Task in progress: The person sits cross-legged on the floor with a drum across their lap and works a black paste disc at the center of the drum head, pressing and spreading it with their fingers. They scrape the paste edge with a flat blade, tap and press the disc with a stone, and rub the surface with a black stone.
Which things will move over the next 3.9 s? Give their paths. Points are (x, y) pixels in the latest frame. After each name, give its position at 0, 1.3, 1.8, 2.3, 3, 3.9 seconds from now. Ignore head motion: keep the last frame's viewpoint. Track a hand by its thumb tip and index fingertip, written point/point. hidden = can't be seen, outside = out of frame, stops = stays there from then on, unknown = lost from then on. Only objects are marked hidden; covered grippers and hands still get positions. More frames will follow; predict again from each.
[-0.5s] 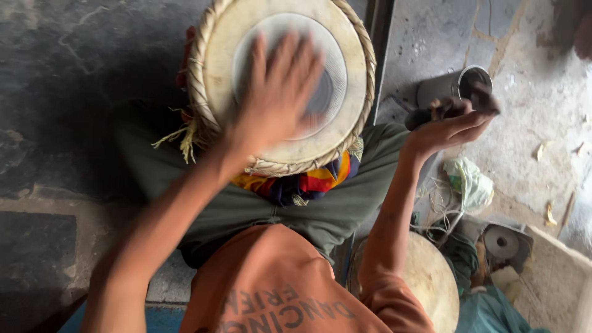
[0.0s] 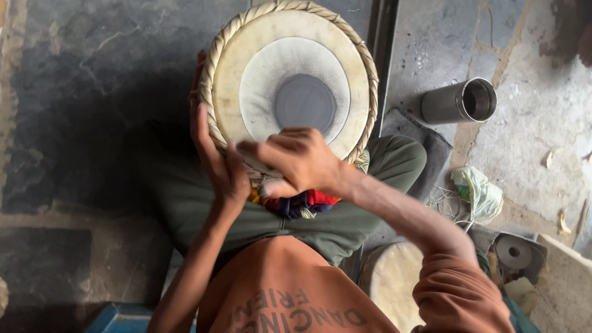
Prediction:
tabla drum with braided rim: (289, 91) (314, 87) (298, 95) (290, 96) (286, 88) (282, 97)
black polishing stone: hidden hidden (399, 35) (389, 181) (406, 120) (282, 72)
left hand: (237, 139)/(201, 102) (279, 131)/(277, 103) (264, 154)/(238, 126) (345, 61)/(340, 20) (365, 176)/(394, 137) (299, 77)/(280, 57)
right hand: (278, 137)/(269, 117) (331, 23)/(340, 20) (441, 8)/(430, 11) (397, 171)/(393, 165) (465, 94)/(444, 89) (377, 59)/(378, 24)

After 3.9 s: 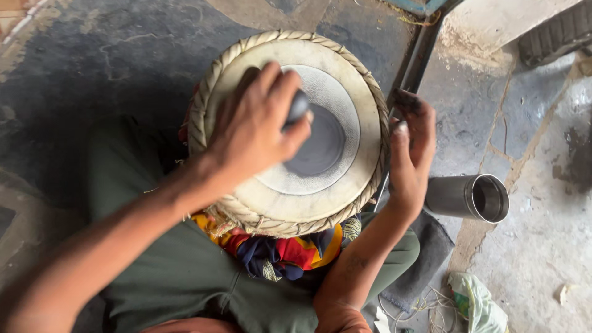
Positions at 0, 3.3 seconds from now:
right hand: (395, 123)/(402, 93) (395, 134)/(405, 108)

